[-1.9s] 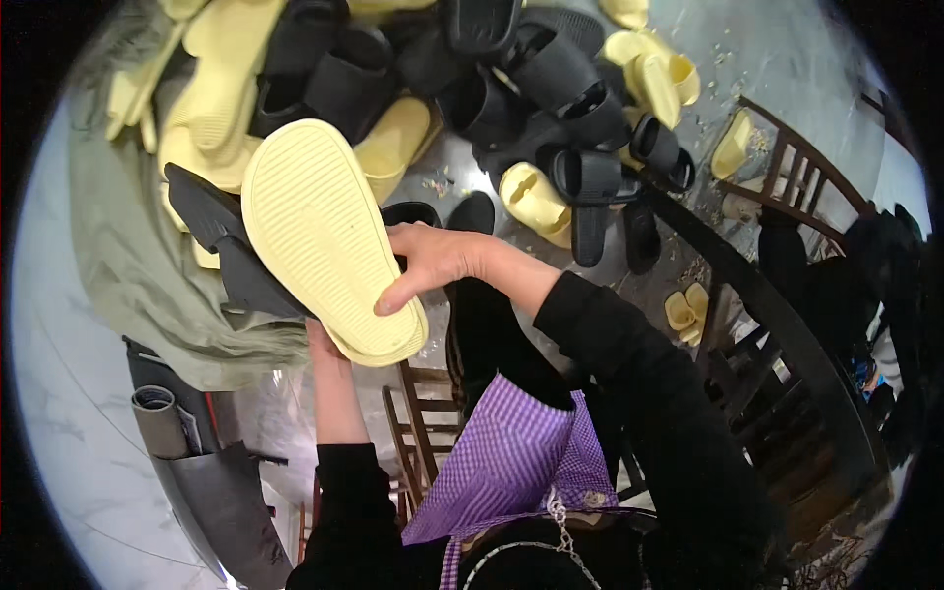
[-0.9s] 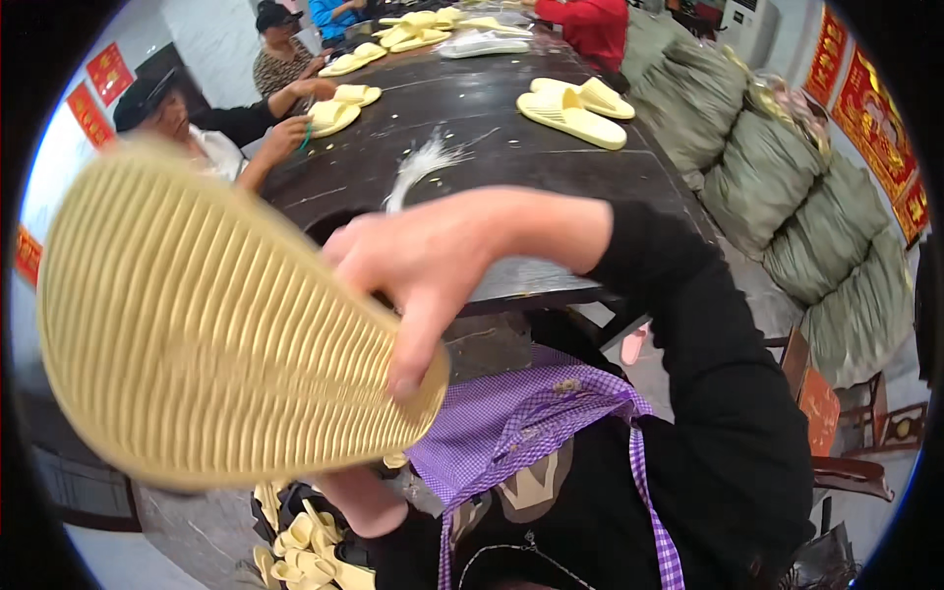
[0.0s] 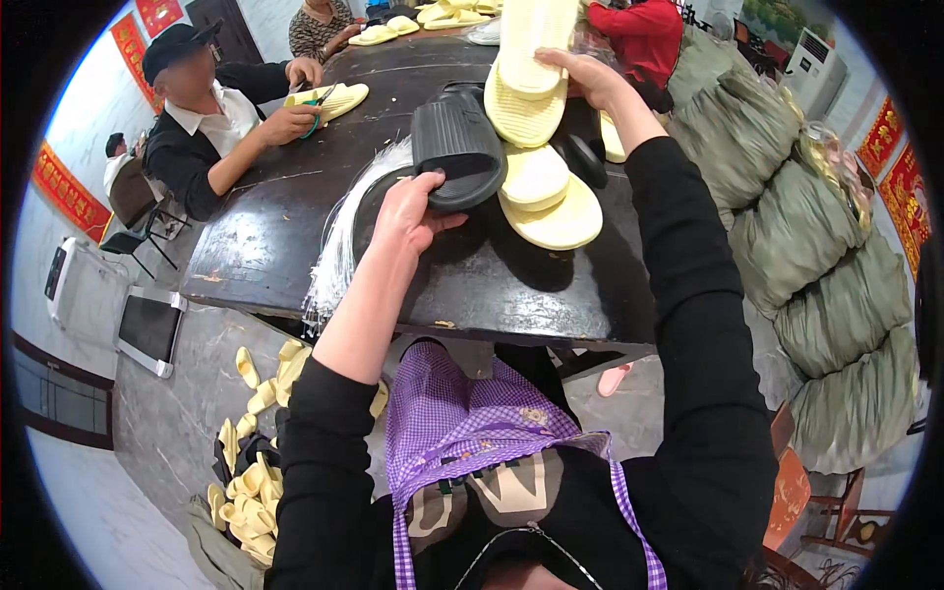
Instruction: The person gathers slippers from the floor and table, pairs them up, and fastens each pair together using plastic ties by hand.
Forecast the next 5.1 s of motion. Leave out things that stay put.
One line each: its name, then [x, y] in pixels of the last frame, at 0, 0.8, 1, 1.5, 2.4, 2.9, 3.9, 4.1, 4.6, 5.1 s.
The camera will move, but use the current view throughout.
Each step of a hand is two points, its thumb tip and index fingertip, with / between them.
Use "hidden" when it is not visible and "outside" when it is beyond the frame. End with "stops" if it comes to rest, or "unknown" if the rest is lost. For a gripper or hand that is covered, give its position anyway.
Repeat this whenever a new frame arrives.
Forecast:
black slide slipper: [457, 147] [415, 191] [413, 194] [380, 200] [399, 238] [429, 245] [437, 237] [442, 240] [368, 252] [377, 261]
black slide slipper: [583, 159] [583, 159] [583, 159] [583, 159] [583, 159] [447, 99] [493, 163] [502, 202] [481, 202] [482, 211]
yellow slide slipper: [534, 174] [534, 174] [534, 174] [534, 174] [511, 150] [537, 134] stops
yellow slide slipper: [558, 218] [558, 218] [558, 218] [558, 218] [566, 158] [590, 168] stops
nested pair of yellow slippers: [531, 62] [571, 113] [573, 111] [575, 133] [598, 117] stops
left hand: [440, 174]/[443, 176] [388, 227]/[395, 206] [387, 227]/[392, 206] [328, 249]/[319, 226] [315, 213]/[324, 210] [370, 166]/[372, 168] [436, 250]/[376, 214] [420, 242]/[368, 213] [350, 256]/[387, 230] [355, 253]/[415, 248]
right hand: [538, 56]/[536, 63] [603, 151]/[610, 99] [585, 132]/[582, 103] [525, 102]/[530, 88] [563, 204]/[530, 179] [477, 122]/[473, 111] [477, 157]/[506, 162] [490, 181]/[514, 194] [533, 160]/[507, 159] [536, 167]/[508, 169]

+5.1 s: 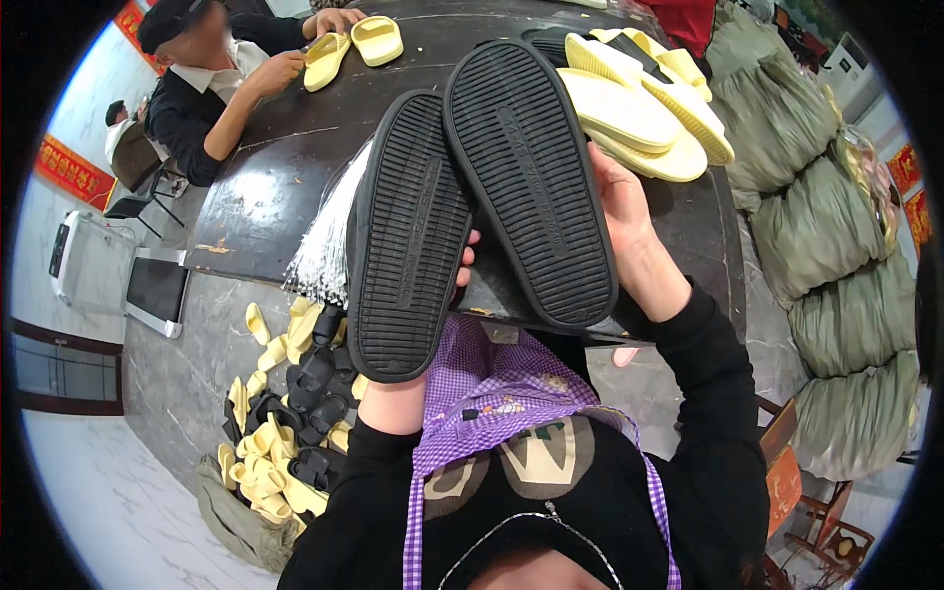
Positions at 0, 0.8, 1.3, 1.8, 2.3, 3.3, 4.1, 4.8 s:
black slide slipper: [410, 236] [445, 233] [458, 239] [446, 227] stops
black slide slipper: [529, 183] [573, 215] [549, 230] stops
thin white plastic tie: hidden hidden hidden hidden hidden [361, 134] [373, 147] [406, 142]
left hand: [384, 226]/[453, 222] [413, 219]/[403, 190] [411, 205]/[400, 172] [326, 203]/[316, 205] [305, 196]/[303, 201] [359, 129]/[354, 131] [364, 169]/[361, 165] [396, 150]/[396, 132]
right hand: [597, 144]/[567, 142] [578, 181]/[579, 184] [521, 205]/[522, 190] [606, 216]/[603, 206] [621, 200]/[615, 194] [594, 194]/[588, 191] [395, 123]/[382, 132] [560, 107]/[553, 131]

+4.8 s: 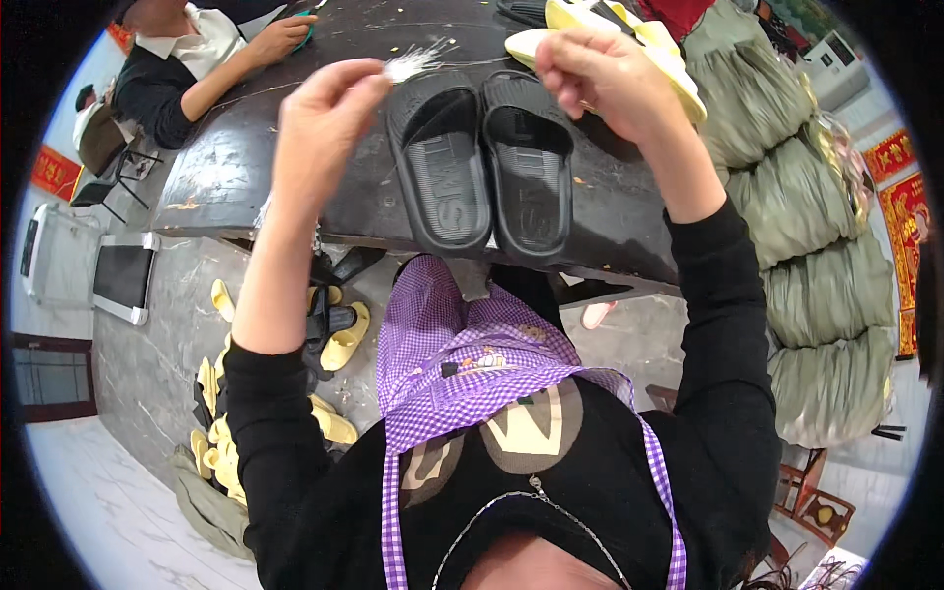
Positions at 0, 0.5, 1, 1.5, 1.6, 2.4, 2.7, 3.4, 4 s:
black slide slipper: [527, 165] [527, 165] [517, 164] [520, 167] [516, 180] [515, 192] [516, 190] [513, 192] [513, 213]
thin white plastic tie: [392, 77] [501, 179] [516, 176] [533, 182] [536, 181] [521, 149] [504, 135] [453, 141] [469, 189]
left hand: [383, 83]/[382, 68] [491, 178]/[487, 197] [510, 174]/[508, 182] [523, 172]/[523, 180] [518, 156]/[522, 159] [524, 159]/[528, 155] [489, 154]/[494, 140] [438, 132]/[446, 126] [455, 184]/[458, 190]
right hand: [549, 43]/[540, 66] [562, 78]/[546, 81] [539, 78]/[528, 74] [535, 77]/[524, 72] [536, 85]/[526, 89] [505, 83]/[512, 91] [501, 80]/[508, 88] [506, 88]/[512, 90] [520, 106]/[526, 106]

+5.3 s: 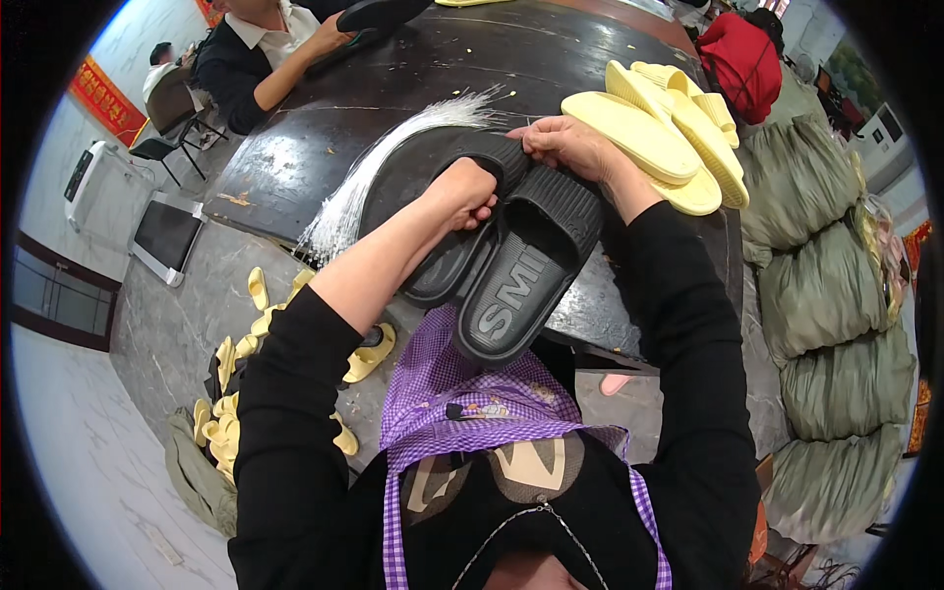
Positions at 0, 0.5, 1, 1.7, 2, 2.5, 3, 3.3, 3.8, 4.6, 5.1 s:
black slide slipper: [457, 236] [459, 235] [447, 231] [455, 251] [455, 257] [456, 257] [455, 256] [454, 257] [452, 259] [394, 225] [282, 149]
black slide slipper: [528, 265] [535, 259] [530, 258] [532, 282] [530, 287] [533, 286] [532, 285] [531, 285] [531, 285] [481, 226] [307, 156]
thin white plastic tie: [509, 145] [517, 134] [523, 114] [535, 152] [535, 156] [536, 153] [535, 154] [537, 155] [536, 158] hidden hidden
left hand: [487, 185]/[492, 193] [490, 187]/[491, 195] [521, 124]/[529, 117] [527, 152]/[530, 150] [531, 151]/[532, 148] [529, 150]/[532, 148] [529, 152]/[533, 150] [531, 154]/[533, 151] [531, 159]/[534, 158] [444, 164]/[451, 127] [287, 135]/[288, 110]
right hand: [524, 139]/[520, 146] [525, 132]/[522, 138] [529, 116]/[521, 122] [543, 156]/[539, 158] [541, 162]/[545, 168] [541, 159]/[544, 165] [541, 160]/[544, 167] [542, 159]/[543, 165] [542, 159]/[543, 164] [663, 163]/[658, 154] [691, 205]/[696, 161]

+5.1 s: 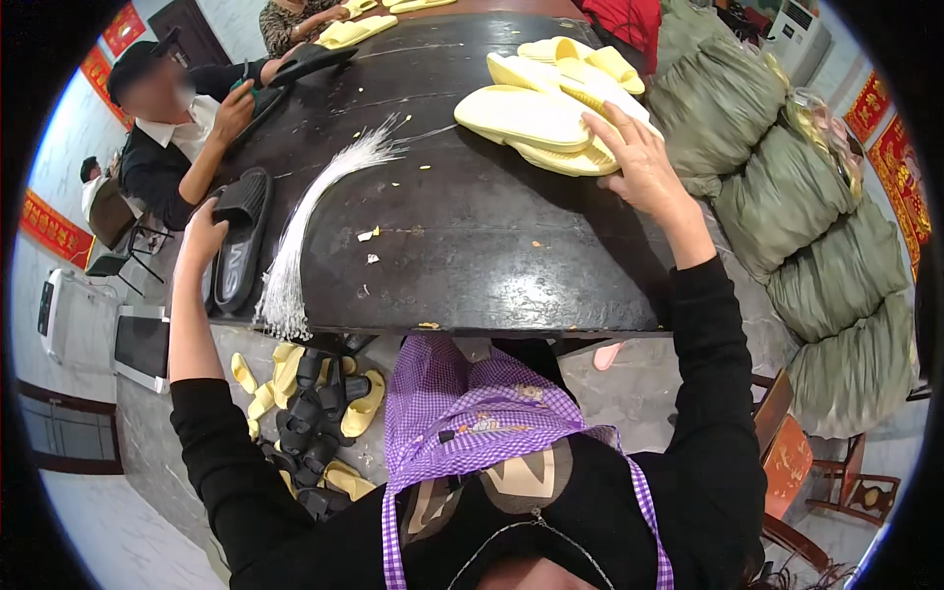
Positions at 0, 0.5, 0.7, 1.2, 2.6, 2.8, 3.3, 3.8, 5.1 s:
black slide slipper: [218, 236] [205, 257] stops
yellow slide slipper: [524, 117] [481, 71] [431, 119] [440, 202] [412, 252] stops
yellow slide slipper: [572, 155] [582, 100] [541, 133] [608, 129] [503, 252] stops
left hand: [220, 221]/[214, 198] [380, 173]/[376, 159] [377, 159]/[398, 159] [355, 157]/[369, 160] [250, 327]/[249, 323] [235, 331]/[233, 323] [279, 332]/[273, 316] [329, 272]/[332, 260] [412, 330]/[400, 335]
right hand: [611, 164]/[601, 119] [637, 110]/[628, 96] [617, 139]/[605, 138] [700, 141]/[683, 128] [442, 145]/[435, 136] [404, 148]/[396, 142] [295, 327]/[285, 329] [325, 267]/[348, 278] [495, 177]/[496, 207]

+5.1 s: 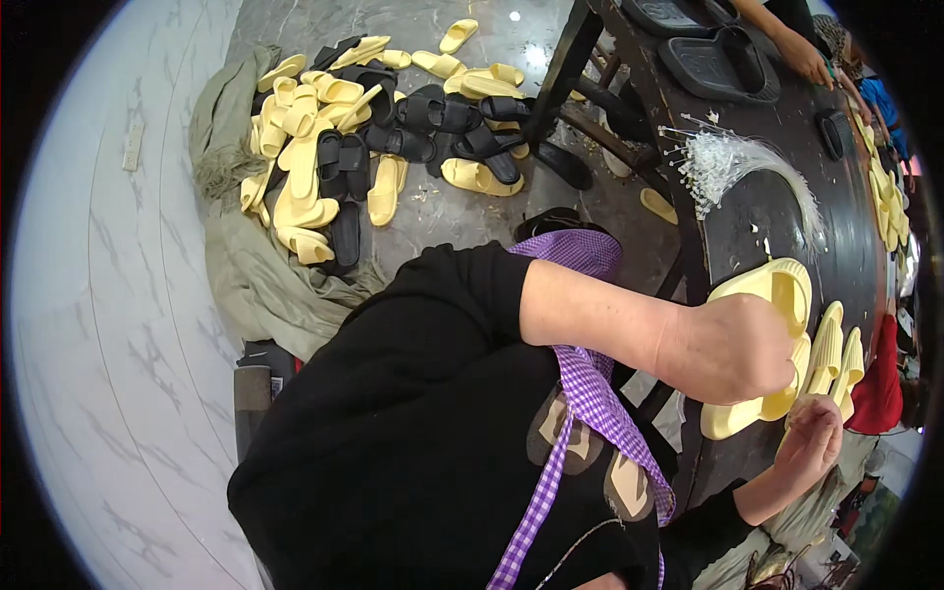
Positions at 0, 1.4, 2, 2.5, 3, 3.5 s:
thin white plastic tie: hidden [738, 357] [727, 383] [740, 376] [751, 378] [750, 371]
left hand: [759, 381]/[757, 370] [729, 354]/[726, 355] [736, 345]/[735, 360] [740, 357]/[742, 368] [751, 361]/[757, 379] [749, 364]/[752, 378]
right hand: [830, 418]/[809, 409] [784, 421]/[779, 412] [800, 431]/[795, 421] [796, 437]/[791, 427] [792, 436]/[786, 426] [786, 436]/[781, 426]

